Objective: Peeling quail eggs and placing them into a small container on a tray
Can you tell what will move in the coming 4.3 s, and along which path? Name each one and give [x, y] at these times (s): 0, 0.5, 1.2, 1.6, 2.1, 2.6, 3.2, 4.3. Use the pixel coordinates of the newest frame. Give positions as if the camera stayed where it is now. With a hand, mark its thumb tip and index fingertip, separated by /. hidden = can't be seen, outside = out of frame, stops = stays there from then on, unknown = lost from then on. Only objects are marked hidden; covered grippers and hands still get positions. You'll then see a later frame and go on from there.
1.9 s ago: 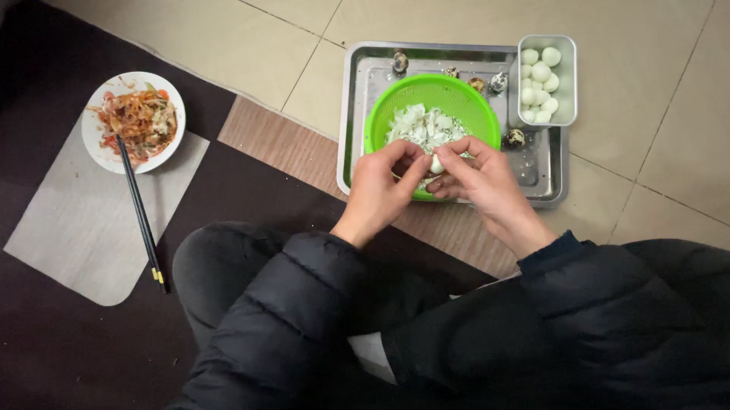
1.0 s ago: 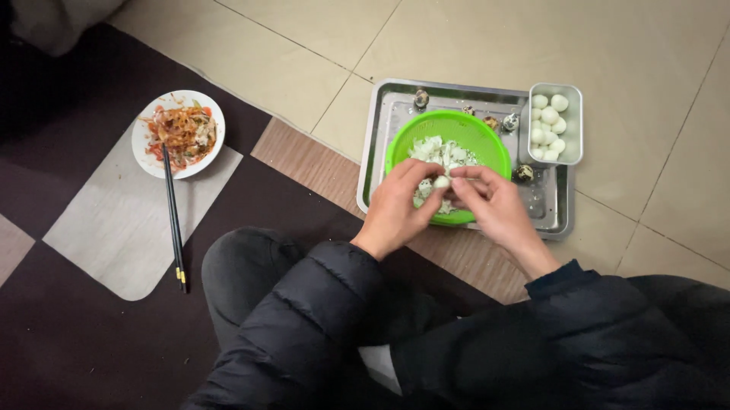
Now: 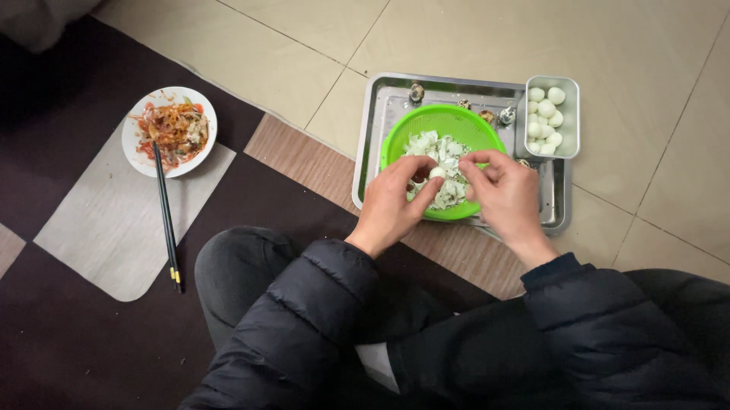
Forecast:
partly peeled quail egg: [437, 174] [433, 179] [452, 172] stops
left hand: [438, 183]/[433, 167] [445, 190]/[440, 167] [435, 169]/[418, 191] [440, 184]/[449, 156] [439, 185]/[441, 180] [441, 186]/[448, 175] [442, 186]/[448, 173] [438, 189]/[441, 180]
right hand: [466, 165]/[465, 161] [446, 174]/[437, 164] [464, 156]/[441, 159] [454, 167]/[441, 159] [450, 164]/[441, 168] [451, 165]/[447, 172] stops

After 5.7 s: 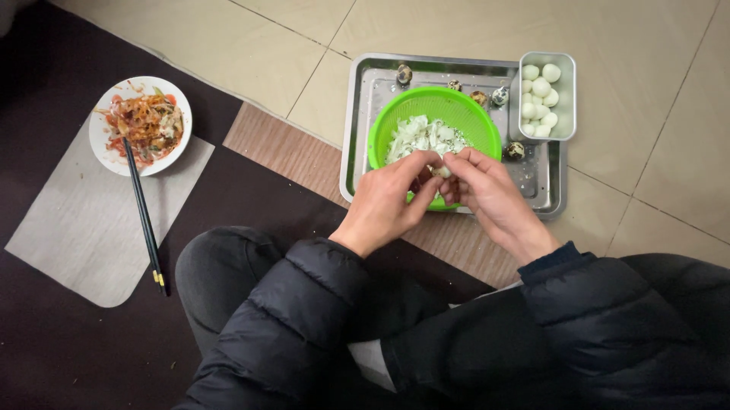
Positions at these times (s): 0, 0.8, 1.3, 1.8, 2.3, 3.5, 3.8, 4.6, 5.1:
left hand: [434, 183]/[439, 165] [431, 183]/[440, 173] [435, 188]/[440, 168] [434, 186]/[439, 168] [434, 185]/[440, 168] [427, 178]/[430, 169] [429, 175]/[431, 168] [428, 176]/[428, 170] [423, 173]/[428, 168]
right hand: [446, 154]/[448, 170] [445, 154]/[451, 170] [446, 154]/[448, 170] [447, 155]/[449, 170] [448, 154]/[450, 169] [439, 158]/[445, 172] [441, 157]/[441, 167] [440, 160]/[436, 160] [441, 160]/[435, 158]

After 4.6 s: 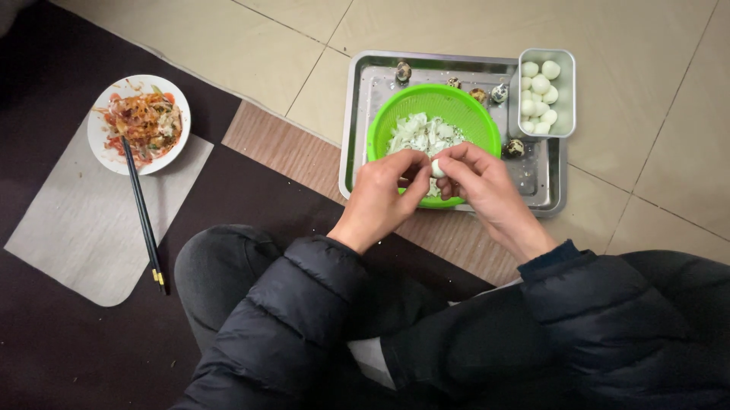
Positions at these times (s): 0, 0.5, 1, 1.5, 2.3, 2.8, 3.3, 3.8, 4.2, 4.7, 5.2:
left hand: [428, 174]/[428, 169] [423, 172]/[428, 167] [422, 172]/[426, 168] [422, 170]/[426, 166] [423, 171]/[427, 166] [423, 170]/[426, 165] [419, 170]/[419, 167] [425, 170]/[426, 166] [417, 165]/[415, 163] [434, 172]/[430, 160] [426, 169]/[430, 162]

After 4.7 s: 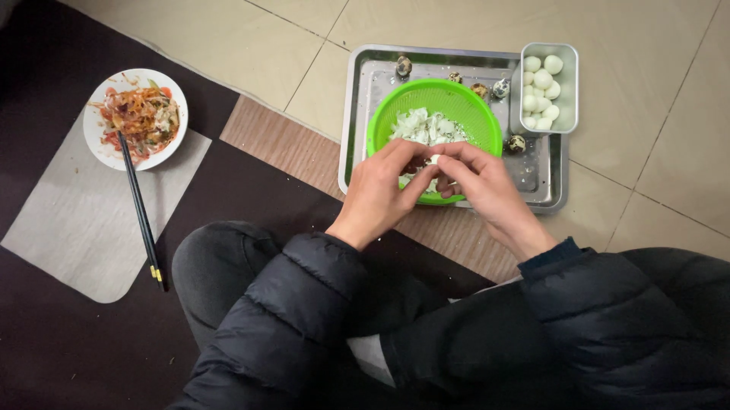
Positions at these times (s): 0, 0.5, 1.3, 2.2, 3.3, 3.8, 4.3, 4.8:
left hand: [435, 170]/[431, 158] [427, 167]/[431, 160] stops

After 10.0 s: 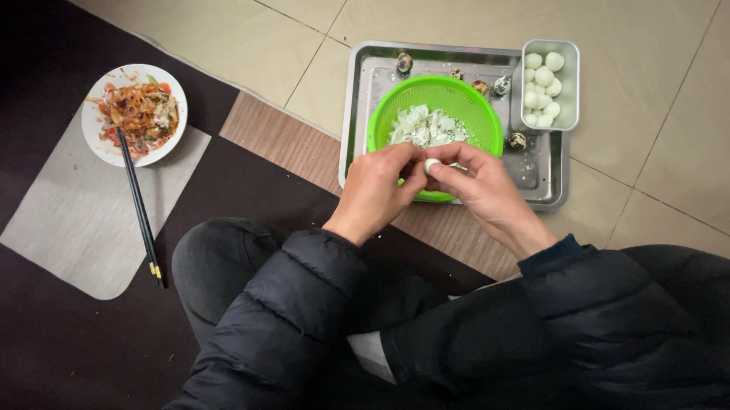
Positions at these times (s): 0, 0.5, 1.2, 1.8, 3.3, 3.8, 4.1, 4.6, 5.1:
partly peeled quail egg: [432, 166] [435, 164] [437, 163] [437, 167] hidden hidden [476, 172] [474, 170] [473, 167]
left hand: [421, 168]/[422, 163] [423, 167]/[426, 161] [419, 164]/[413, 165] [431, 165]/[428, 153] [388, 233]/[372, 224] [415, 236]/[406, 234] [404, 173]/[408, 156] [384, 214]/[384, 215] [389, 208]/[389, 216]
right hand: [431, 166]/[427, 150] [434, 165]/[428, 149] [443, 161]/[432, 149] [442, 158]/[431, 150] [460, 148]/[455, 148] [462, 138]/[455, 141] stops

